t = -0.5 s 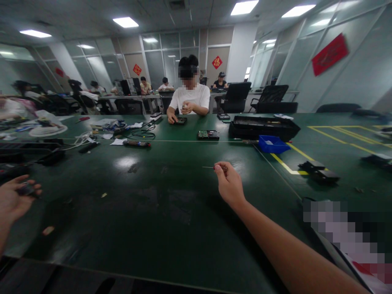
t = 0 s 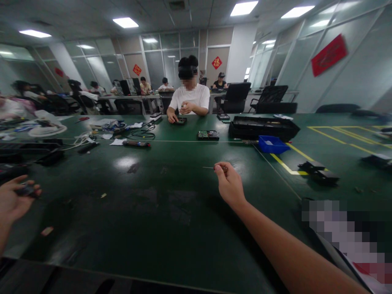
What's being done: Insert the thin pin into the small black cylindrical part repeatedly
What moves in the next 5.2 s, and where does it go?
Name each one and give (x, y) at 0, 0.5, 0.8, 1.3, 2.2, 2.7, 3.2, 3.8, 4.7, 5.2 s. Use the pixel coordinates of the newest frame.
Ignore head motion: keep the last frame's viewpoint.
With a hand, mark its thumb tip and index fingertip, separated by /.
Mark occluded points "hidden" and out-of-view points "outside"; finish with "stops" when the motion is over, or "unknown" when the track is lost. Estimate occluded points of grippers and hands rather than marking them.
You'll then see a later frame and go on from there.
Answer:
thin metal pin tool with red handle: (213, 167) (212, 168) (213, 168) (213, 168) (208, 173) (209, 172) (206, 174) (208, 175) stops
black cylindrical part with silver rim: hidden (49, 177) (102, 164) (186, 168) (191, 176) (192, 176) (191, 175) (191, 176) (192, 178) (194, 181)
small round connector insert: hidden hidden hidden hidden (193, 175) (194, 176) (194, 174) (194, 175) (196, 178) (198, 181)
right hand: (217, 166)/(214, 167) (217, 166)/(214, 167) (218, 166)/(215, 168) (218, 165)/(216, 167) (215, 167)/(212, 169) (215, 167)/(213, 169) (210, 172)/(209, 173) (214, 169)/(211, 170) (217, 165)/(215, 170) (212, 170)/(211, 174)

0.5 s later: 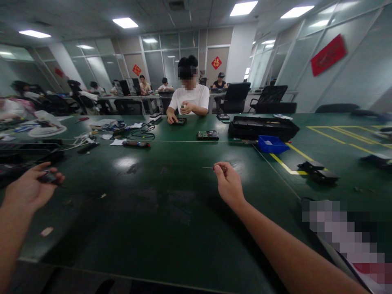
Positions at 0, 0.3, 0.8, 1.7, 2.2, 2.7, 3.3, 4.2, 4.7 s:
thin metal pin tool with red handle: (212, 167) (212, 167) (213, 168) (208, 173) (209, 172) (206, 174) (208, 175) stops
black cylindrical part with silver rim: (48, 177) (102, 164) (185, 168) (191, 176) (191, 176) (191, 175) (191, 176) (192, 178) (194, 181)
small round connector insert: hidden hidden hidden (193, 175) (194, 175) (193, 174) (193, 175) (195, 178) (198, 181)
left hand: (58, 173)/(55, 164) (105, 160)/(106, 151) (187, 168)/(192, 157) (193, 180)/(196, 170) (195, 181)/(198, 171) (194, 180)/(197, 170) (194, 180)/(198, 171) (195, 183)/(200, 173) (196, 186)/(202, 175)
right hand: (217, 166)/(214, 167) (217, 165)/(214, 167) (218, 165)/(215, 167) (215, 167)/(212, 169) (214, 166)/(213, 169) (209, 171)/(209, 173) (213, 169)/(211, 169) (217, 165)/(214, 170) (211, 169)/(211, 174)

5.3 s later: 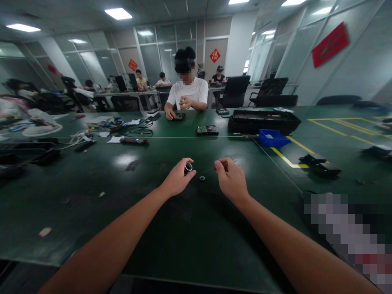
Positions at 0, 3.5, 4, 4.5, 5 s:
black cylindrical part with silver rim: hidden (44, 175) (135, 156) (192, 174) (190, 173)
left hand: (195, 171)/(194, 163) (55, 169)/(54, 164) (137, 151)/(139, 144) (193, 172)/(200, 165) (193, 177)/(196, 169)

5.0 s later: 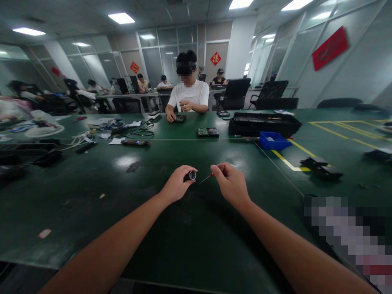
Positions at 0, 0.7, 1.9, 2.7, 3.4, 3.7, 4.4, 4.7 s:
right hand: (213, 165)/(213, 173) (215, 164)/(213, 168) (214, 167)/(209, 168) (221, 161)/(216, 166) (214, 163)/(213, 170) (209, 168)/(217, 181) (209, 170)/(206, 173) (210, 170)/(207, 174)

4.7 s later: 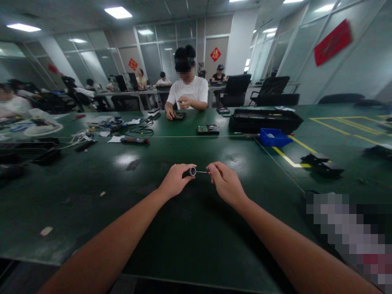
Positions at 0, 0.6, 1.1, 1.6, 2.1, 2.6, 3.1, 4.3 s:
thin metal pin tool with red handle: (207, 172) (213, 168) (212, 167) (211, 167) (211, 167) (209, 169) (209, 171) (216, 164)
small round connector insert: (193, 171) (197, 174) (197, 172) (195, 171) (195, 171) (195, 172) (195, 173) (205, 181)
right hand: (210, 166)/(207, 170) (224, 157)/(220, 163) (218, 159)/(216, 163) (217, 160)/(215, 163) (217, 160)/(215, 163) (211, 162)/(215, 171) (214, 162)/(211, 166) (227, 156)/(222, 159)

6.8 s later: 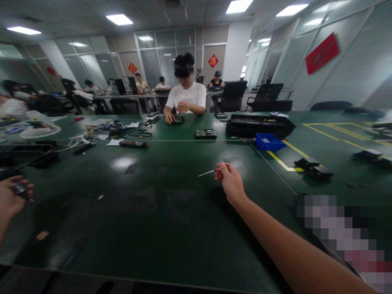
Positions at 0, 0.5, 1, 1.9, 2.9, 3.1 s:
black cylindrical part with silver rim: hidden hidden (87, 169) (188, 174) stops

